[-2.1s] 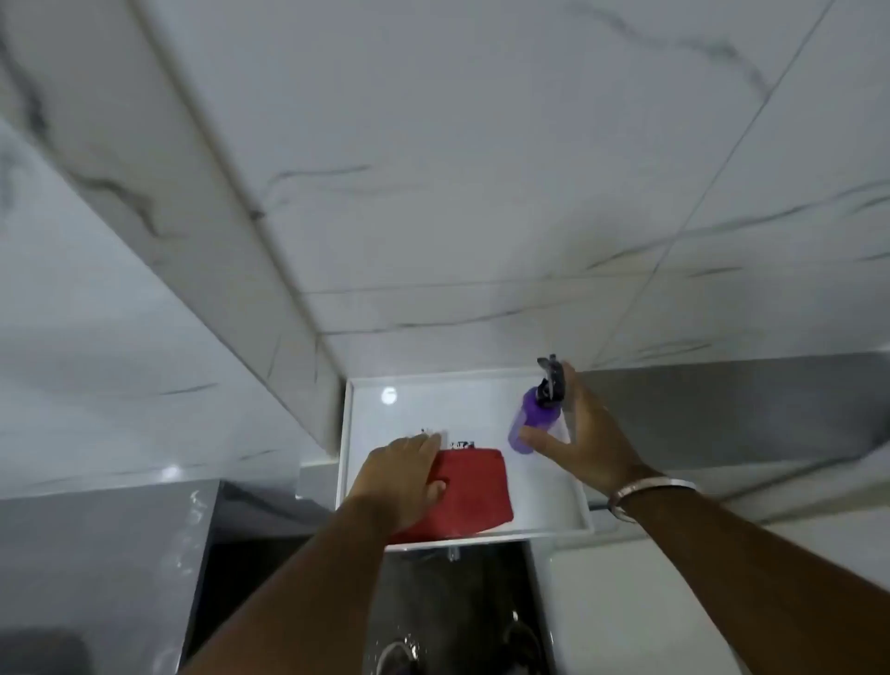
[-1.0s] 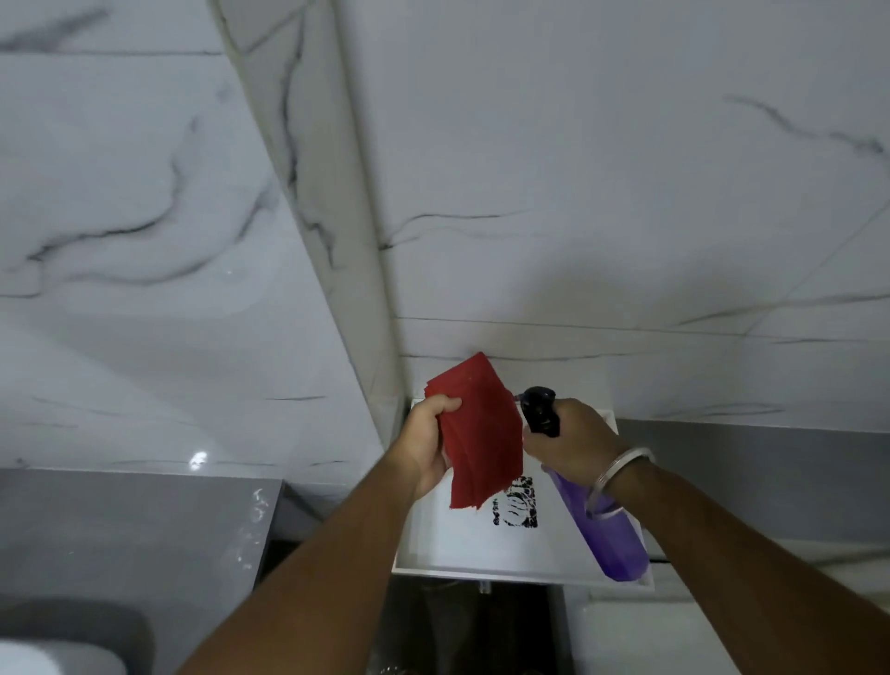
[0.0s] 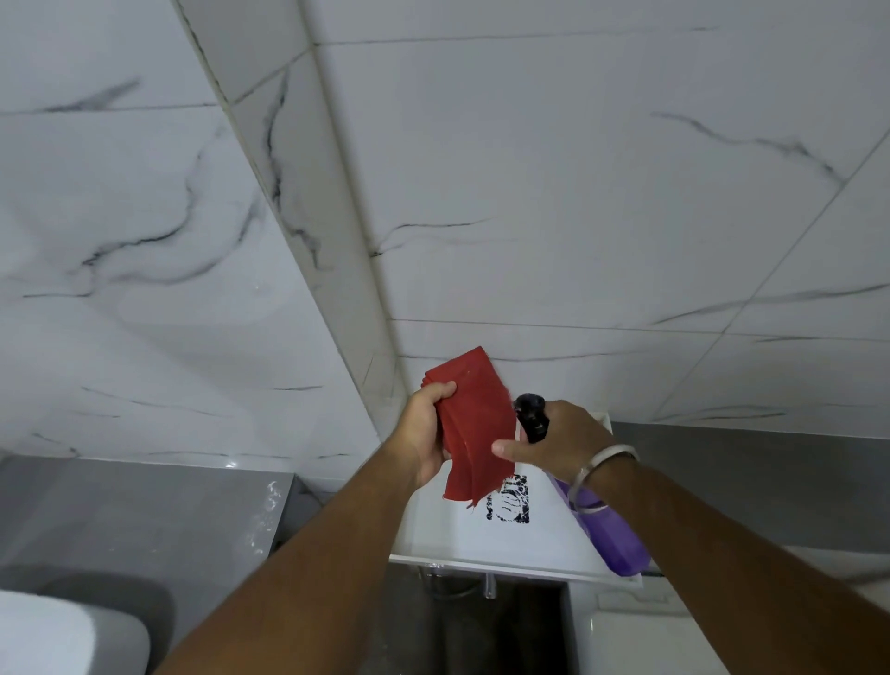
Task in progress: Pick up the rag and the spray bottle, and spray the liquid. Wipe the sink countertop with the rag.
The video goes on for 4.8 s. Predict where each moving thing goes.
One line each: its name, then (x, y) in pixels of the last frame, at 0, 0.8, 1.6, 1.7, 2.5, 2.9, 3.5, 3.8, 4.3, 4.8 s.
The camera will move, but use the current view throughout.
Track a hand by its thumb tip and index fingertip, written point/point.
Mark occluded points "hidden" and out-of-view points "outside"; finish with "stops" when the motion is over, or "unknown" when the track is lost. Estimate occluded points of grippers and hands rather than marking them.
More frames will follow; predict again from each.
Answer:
red rag: (474, 425) (490, 443) (357, 481) (325, 497) (205, 570) (209, 495) (250, 500) (231, 583) (254, 506) (241, 534)
purple spray bottle: (587, 498) (698, 518) (575, 515) (557, 519) (448, 565) hidden hidden hidden hidden hidden
left hand: (452, 388)/(473, 393) (460, 406)/(479, 402) (343, 437)/(345, 431) (317, 450)/(320, 442) (173, 546)/(182, 527) (141, 507)/(158, 487) (66, 543)/(79, 526) (57, 545)/(77, 529) (55, 542)/(79, 533) (22, 654)/outside
right hand: (495, 446)/(521, 443) (513, 437)/(541, 435) (563, 438)/(590, 431) (552, 443)/(592, 436) (225, 595)/(235, 540) (236, 493)/(235, 479) (253, 519)/(234, 484) (246, 599)/(208, 581) (266, 526)/(244, 498) (244, 567)/(221, 531)

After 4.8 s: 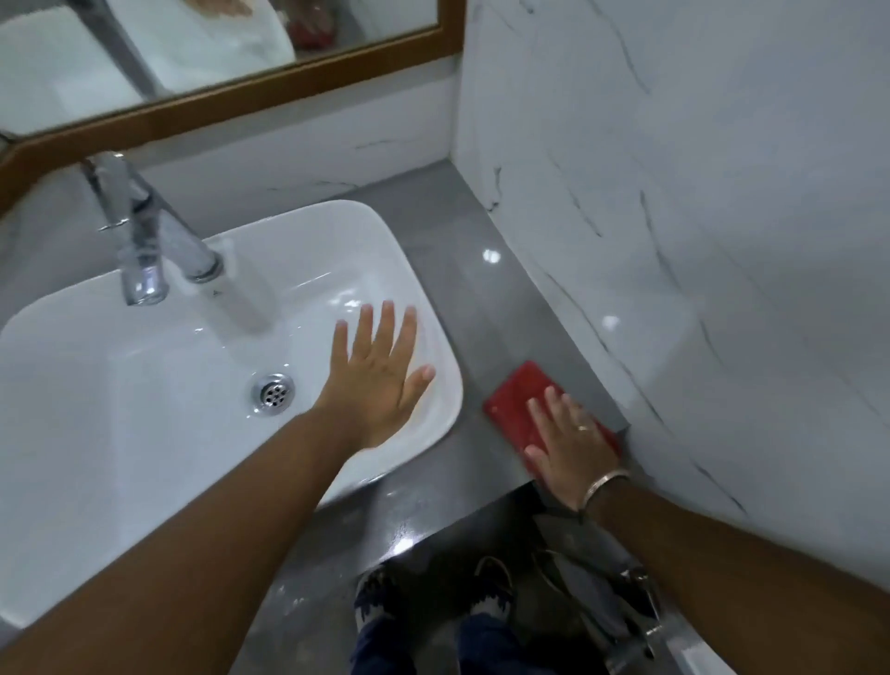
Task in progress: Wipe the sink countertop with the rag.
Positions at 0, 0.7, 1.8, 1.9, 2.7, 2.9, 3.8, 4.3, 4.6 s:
red rag: (545, 420) (519, 443) (304, 575) (413, 505) (529, 440) (446, 488) (248, 600) (397, 521) (185, 622)
left hand: (415, 372)/(397, 319) (211, 497)/(185, 437) (138, 558)/(128, 474) (138, 557)/(130, 473) (133, 548)/(125, 477) (136, 548)/(131, 478) (128, 554)/(123, 478) (118, 553)/(110, 475) outside
right hand: (524, 447)/(533, 397) (480, 467)/(506, 428) (319, 598)/(305, 539) (405, 531)/(402, 474) (504, 448)/(528, 409) (415, 501)/(438, 450) (211, 663)/(209, 594) (377, 545)/(397, 500) outside/(143, 642)

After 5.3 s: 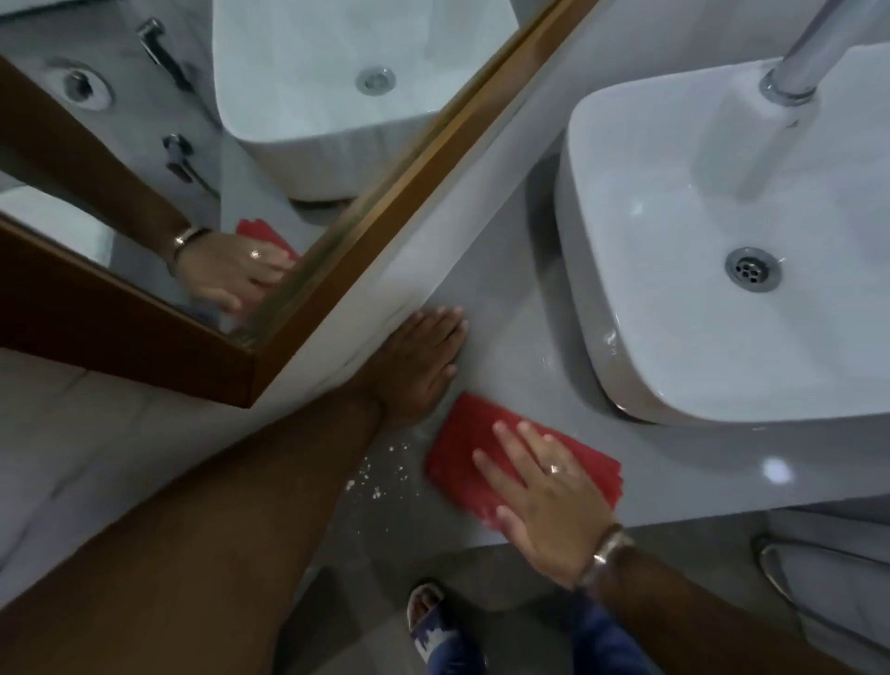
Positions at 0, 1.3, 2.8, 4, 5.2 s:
red rag: (517, 469) (559, 506) (542, 438) (507, 486) (503, 484)
left hand: (449, 369)/(455, 330) (454, 369)/(463, 322) (200, 506)/(225, 426) (198, 513)/(218, 421) (176, 552)/(211, 436)
right hand: (501, 515)/(484, 450) (577, 550)/(531, 493) (512, 442)/(516, 389) (489, 502)/(496, 435) (469, 517)/(479, 452)

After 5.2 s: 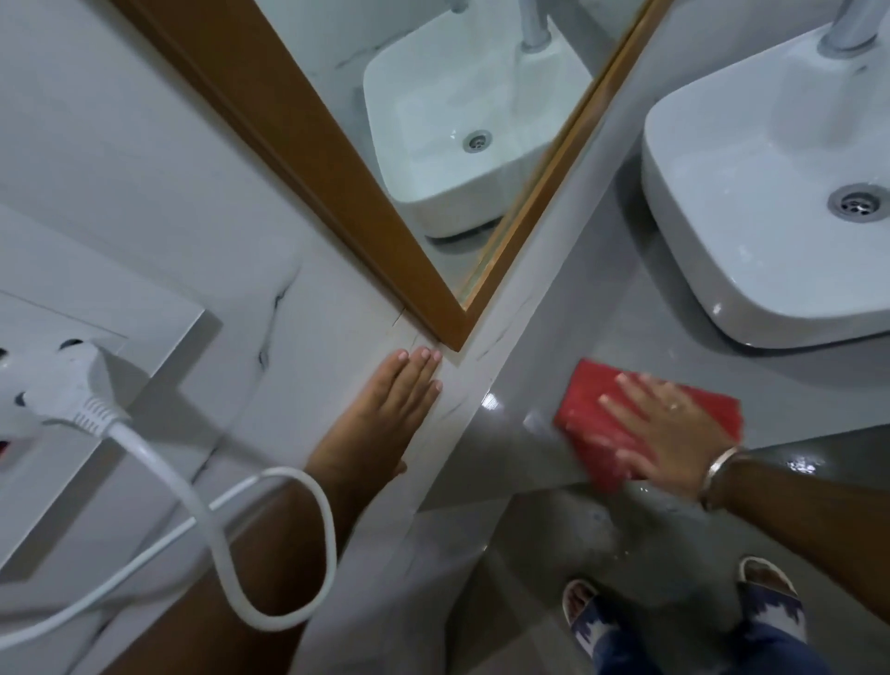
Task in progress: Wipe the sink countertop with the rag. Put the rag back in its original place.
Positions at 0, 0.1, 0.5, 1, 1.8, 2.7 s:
red rag: (641, 423) (663, 404) (546, 470) (607, 444) (709, 444) hidden
left hand: (421, 454)/(442, 367) (424, 455)/(442, 367) (425, 452)/(441, 366) (451, 448)/(452, 378) (662, 430)/(651, 417) unknown
right hand: (616, 449)/(614, 403) (619, 404)/(630, 361) (566, 502)/(544, 461) (596, 455)/(565, 415) (791, 456)/(773, 423) unknown

